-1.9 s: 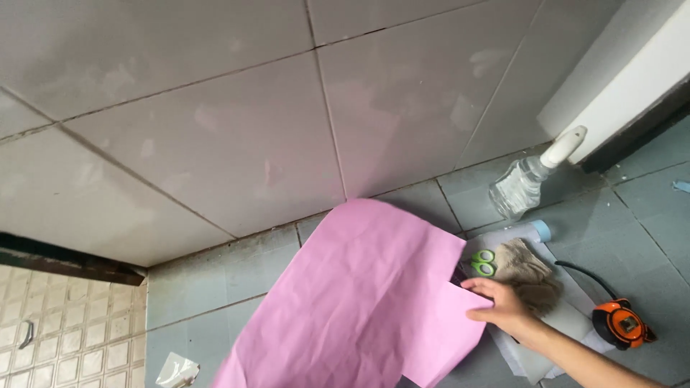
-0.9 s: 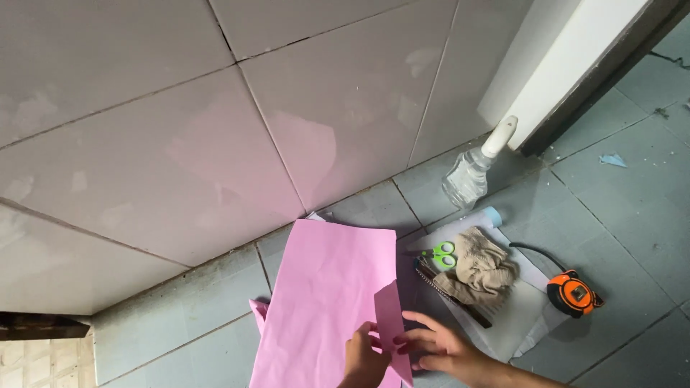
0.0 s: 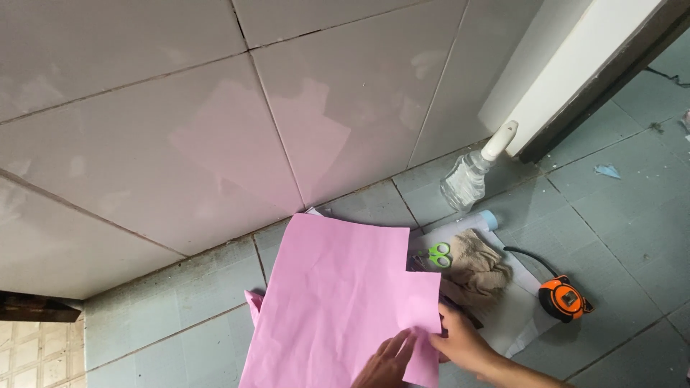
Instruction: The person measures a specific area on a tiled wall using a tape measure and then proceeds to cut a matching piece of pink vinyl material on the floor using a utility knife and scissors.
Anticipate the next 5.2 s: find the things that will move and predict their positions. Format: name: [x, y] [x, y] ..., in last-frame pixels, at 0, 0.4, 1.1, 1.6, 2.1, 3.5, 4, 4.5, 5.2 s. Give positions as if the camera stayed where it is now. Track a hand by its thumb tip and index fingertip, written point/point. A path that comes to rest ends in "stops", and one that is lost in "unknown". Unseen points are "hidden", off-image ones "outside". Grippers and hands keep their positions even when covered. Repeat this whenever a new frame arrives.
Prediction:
notched pink vinyl sheet: [340, 309] [329, 307] [313, 290] [334, 265] [334, 265] [334, 265] hidden hidden hidden
orange and black tape measure: [563, 300] [563, 300] [563, 300] [554, 267] [475, 208] hidden hidden hidden hidden
left hand: [405, 366]/[416, 332] outside/[377, 296] [315, 292]/[320, 272] [407, 358]/[404, 333] [448, 299]/[421, 248] unknown
right hand: [424, 336]/[421, 311] [409, 332]/[391, 289] [487, 290]/[482, 272] [546, 288]/[567, 250] [518, 240]/[473, 214] unknown

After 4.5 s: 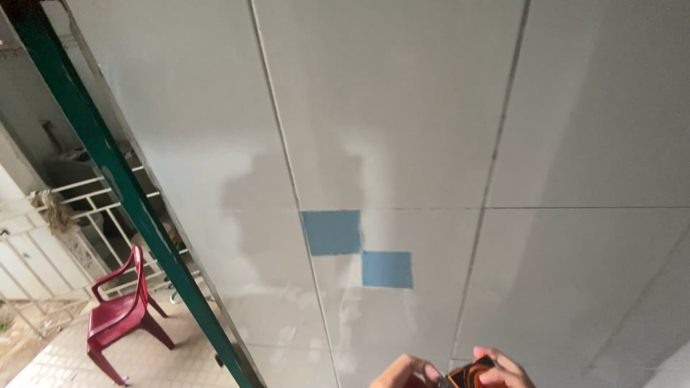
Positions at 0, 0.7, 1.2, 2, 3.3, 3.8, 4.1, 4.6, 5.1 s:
orange and black tape measure: [474, 376] [395, 237] [409, 232] [400, 228] [389, 227] [406, 226] stops
left hand: [432, 385]/[435, 381] [366, 232]/[363, 229] [359, 229]/[359, 229] [358, 226]/[356, 223] [351, 221]/[353, 223] stops
right hand: [493, 376]/[477, 358] [389, 266]/[412, 232] [403, 258]/[427, 228] [396, 250]/[417, 219] [388, 247]/[411, 217] [397, 256]/[430, 220] [402, 253]/[437, 219] [410, 252]/[444, 222] [411, 251]/[442, 224]

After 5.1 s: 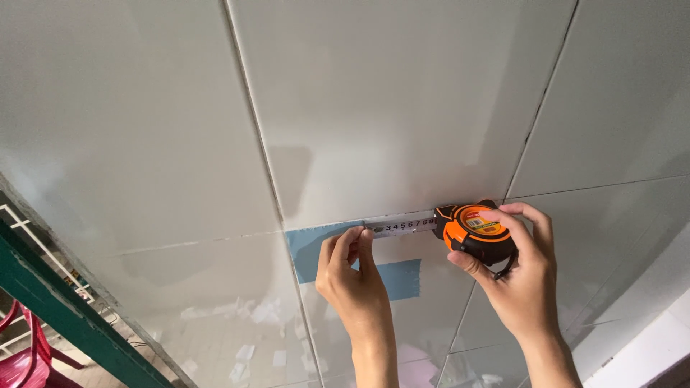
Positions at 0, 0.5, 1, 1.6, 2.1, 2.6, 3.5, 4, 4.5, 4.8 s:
orange and black tape measure: [475, 232] [475, 234] [478, 234] [476, 235] [474, 233] [473, 227] [499, 231] [474, 255] stops
left hand: [366, 229]/[364, 231] [365, 231]/[362, 231] [363, 233]/[363, 232] [361, 234]/[361, 233] [358, 232]/[358, 230] [356, 229]/[356, 227] [349, 272]/[332, 242] [383, 265]/[339, 230] [374, 260]/[332, 230] [373, 259]/[331, 229]
right hand: [449, 255]/[482, 217] [447, 255]/[484, 217] [452, 255]/[496, 223] [459, 262]/[490, 224] [460, 256]/[483, 222] [453, 250]/[476, 220] [483, 255]/[501, 224] [458, 273]/[472, 248] stops

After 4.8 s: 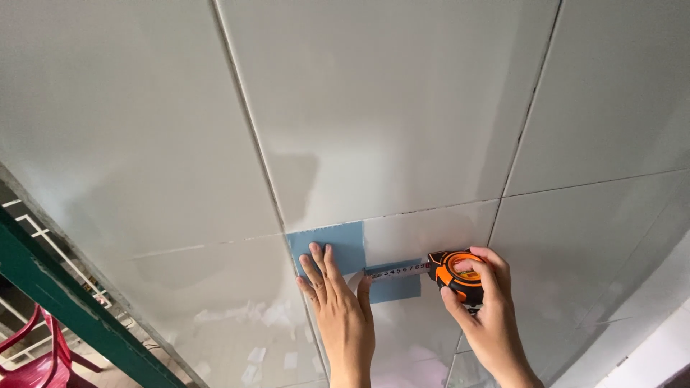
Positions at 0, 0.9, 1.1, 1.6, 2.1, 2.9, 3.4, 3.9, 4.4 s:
orange and black tape measure: [458, 275] [458, 276] [459, 275] [459, 274] [468, 276] [425, 248] stops
left hand: [366, 278]/[326, 251] [364, 278]/[324, 251] [365, 278]/[324, 251] [367, 278]/[326, 250] [353, 290]/[324, 257] [321, 253]/[312, 248] [316, 251]/[314, 249] [316, 254]/[314, 249] [319, 253]/[316, 254]
right hand: [444, 293]/[457, 271] [443, 294]/[457, 270] [443, 294]/[457, 270] [443, 294]/[458, 269] [455, 294]/[470, 272] [406, 265]/[425, 239] stops

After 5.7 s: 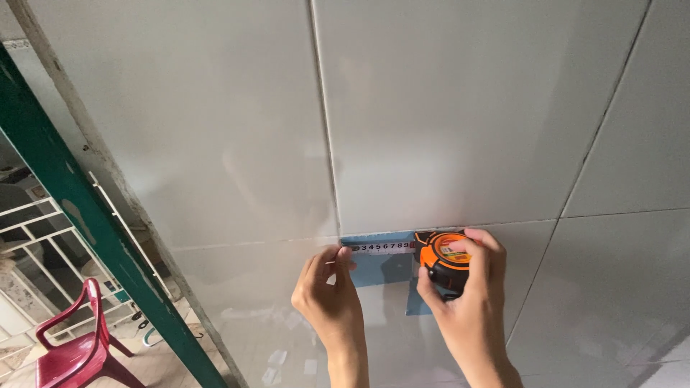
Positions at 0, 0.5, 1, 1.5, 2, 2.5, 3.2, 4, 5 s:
left hand: [344, 250]/[346, 250] [338, 253]/[331, 252] [330, 251]/[325, 251] [335, 251]/[329, 253] [336, 252]/[332, 253] [336, 252]/[333, 253] [336, 255]/[333, 254] [336, 254]/[330, 253] [336, 253]/[329, 250]
right hand: [422, 274]/[454, 246] [411, 273]/[446, 243] [413, 280]/[444, 242] [415, 280]/[446, 243] [415, 282]/[445, 243] [414, 282]/[443, 244] [412, 278]/[442, 246] [408, 273]/[439, 247] [406, 271]/[435, 248]

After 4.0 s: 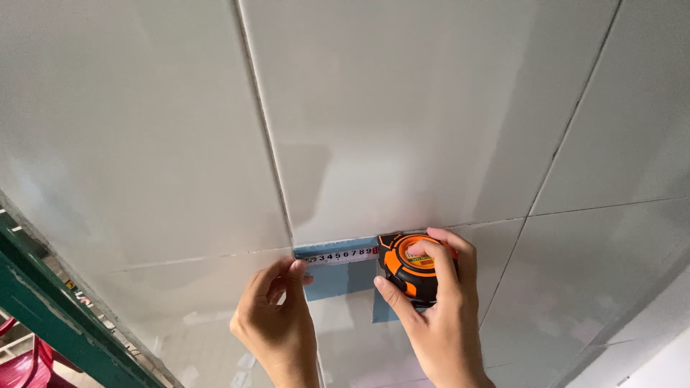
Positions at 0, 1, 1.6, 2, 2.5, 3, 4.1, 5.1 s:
orange and black tape measure: [416, 264] [415, 266] [442, 286] [466, 295] [472, 292] [473, 293] [472, 293] outside
left hand: [300, 264]/[294, 264] [301, 263]/[292, 260] [324, 291]/[314, 288] [367, 293]/[358, 288] [370, 291]/[361, 287] [373, 291]/[364, 288] [370, 291]/[365, 288] outside
right hand: [378, 282]/[411, 252] [376, 279]/[406, 254] [406, 308]/[435, 274] [436, 311]/[463, 286] [441, 309]/[467, 283] stops

